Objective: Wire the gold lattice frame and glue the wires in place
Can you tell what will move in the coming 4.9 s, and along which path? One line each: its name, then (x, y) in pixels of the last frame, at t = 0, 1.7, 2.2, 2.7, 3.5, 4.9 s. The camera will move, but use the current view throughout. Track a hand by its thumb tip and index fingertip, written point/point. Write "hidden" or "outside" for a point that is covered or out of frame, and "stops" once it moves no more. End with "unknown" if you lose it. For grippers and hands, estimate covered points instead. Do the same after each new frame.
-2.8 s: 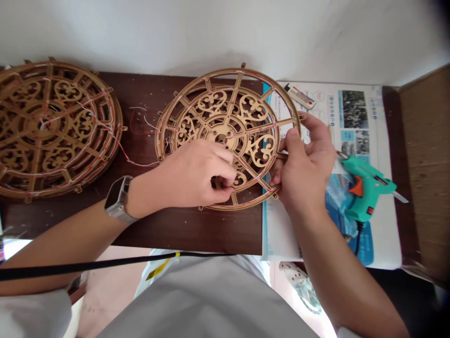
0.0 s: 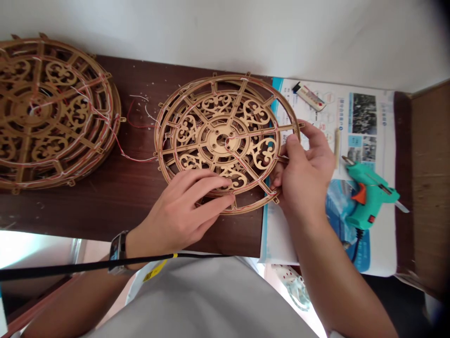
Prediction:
round gold lattice frame: (229, 143) (222, 140) (221, 138) (218, 130) (219, 129) (215, 132)
thin wooden stick: (337, 147) (337, 147) (337, 147) (337, 147) (337, 147) (296, 151)
left hand: (215, 205)/(233, 199) (216, 198)/(235, 183) (217, 203)/(226, 190) (215, 192)/(219, 183) (220, 191)/(224, 184) (219, 191)/(217, 191)
right hand: (286, 128)/(294, 124) (281, 133)/(286, 124) (280, 136)/(290, 122) (318, 136)/(318, 126) (349, 133)/(338, 129) (301, 146)/(298, 140)

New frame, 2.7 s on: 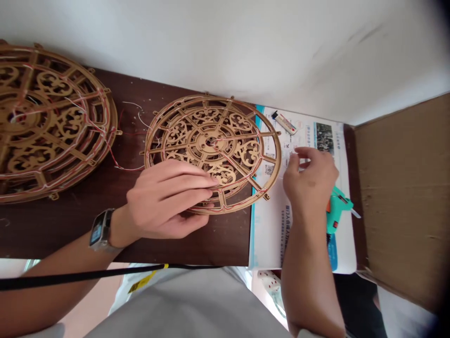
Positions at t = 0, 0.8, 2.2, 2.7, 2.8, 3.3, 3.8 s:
thin wooden stick: (307, 163) (307, 163) (276, 167) (275, 171) (275, 171) (276, 169) (278, 167)
left hand: (210, 205)/(215, 196) (214, 204)/(218, 197) (212, 203)/(210, 203) stops
right hand: (293, 155)/(293, 147) (315, 155)/(307, 151) (280, 163)/(278, 158) (280, 166)/(277, 163) (280, 161)/(276, 163) (273, 162)/(271, 164) (319, 142)/(304, 176)

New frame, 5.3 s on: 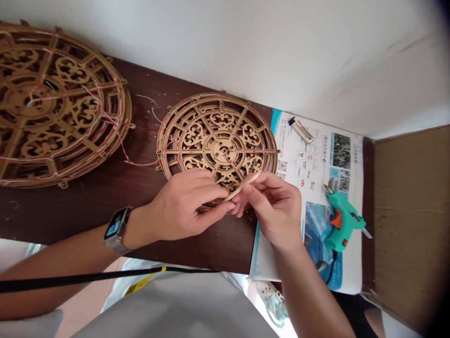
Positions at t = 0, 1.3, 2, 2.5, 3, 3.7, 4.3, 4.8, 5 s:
thin wooden stick: (243, 186) (243, 196) (238, 201) (276, 188) (271, 187) (269, 185) (264, 183) (266, 183) (276, 178)
left hand: (231, 203)/(228, 204) (223, 203)/(224, 208) (219, 208)/(219, 215) (166, 147)/(163, 155) (148, 123)/(149, 126) (157, 102)/(162, 96) (156, 123)/(160, 127) (143, 113)/(144, 113) (183, 142)/(185, 134)
right hand: (241, 184)/(242, 192) (238, 200)/(241, 199) (234, 205)/(235, 200) (278, 177)/(276, 184) (269, 179)/(272, 185) (268, 180)/(269, 185) (262, 179)/(265, 183) (266, 176)/(267, 182) (277, 168)/(276, 176)

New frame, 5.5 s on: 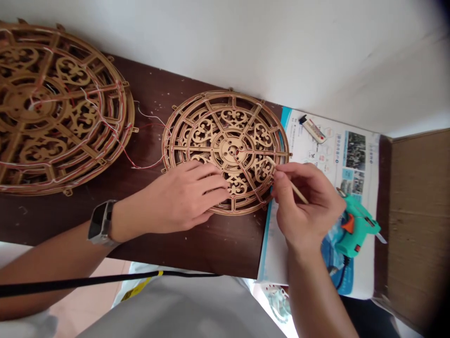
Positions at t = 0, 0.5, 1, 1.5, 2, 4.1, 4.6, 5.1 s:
thin wooden stick: (289, 181) (274, 190) (268, 190) (264, 191) (275, 192) (312, 193) (298, 191) (304, 182)
left hand: (216, 204)/(226, 196) (220, 196)/(231, 192) (215, 190)/(231, 191) stops
right hand: (277, 174)/(277, 166) (261, 191)/(259, 189) (257, 191)/(253, 191) (252, 191)/(249, 193) (262, 193)/(260, 191) (291, 188)/(282, 190) (277, 185)/(275, 196) (296, 177)/(281, 184)

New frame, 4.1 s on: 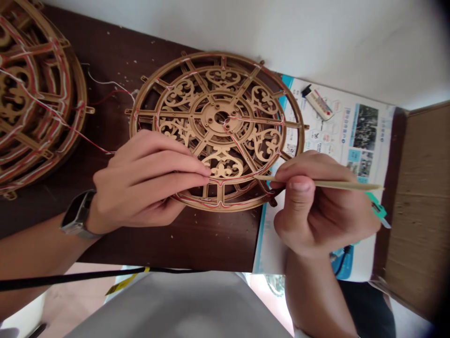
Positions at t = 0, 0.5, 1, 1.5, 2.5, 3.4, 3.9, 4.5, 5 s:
thin wooden stick: (318, 183) (299, 180) (307, 168) (305, 170) (285, 183) (279, 182) (270, 191) (275, 191) (272, 184)
right hand: (290, 178)/(279, 181) (272, 174)/(270, 187) (297, 162)/(277, 172) (290, 163)/(274, 175) (263, 183)/(259, 186) (256, 183)/(252, 187) (246, 193)/(242, 194) (255, 188)/(244, 191) (255, 182)/(249, 184)

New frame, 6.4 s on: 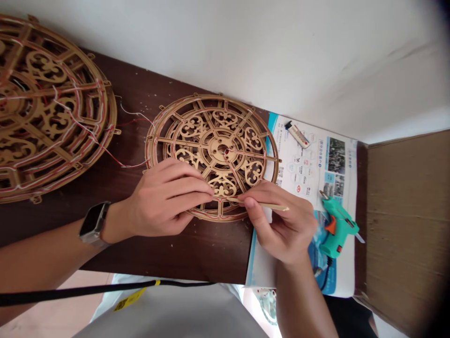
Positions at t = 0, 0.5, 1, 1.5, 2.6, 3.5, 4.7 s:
round gold lattice frame: (220, 150) (220, 152) (221, 153) (228, 170) (234, 177) stops
thin wooden stick: (258, 204) (250, 195) (274, 187) (265, 185) (262, 186) (269, 189) (260, 196)
left hand: (196, 197)/(213, 199) (198, 198)/(213, 201) (195, 198)/(212, 201) (199, 213)/(210, 219) (196, 212)/(205, 219) stops
right hand: (244, 201)/(240, 204) (240, 190)/(236, 201) (263, 182)/(255, 186) (256, 182)/(250, 182) (253, 183)/(248, 190) (259, 185)/(255, 196) (251, 193)/(250, 203)

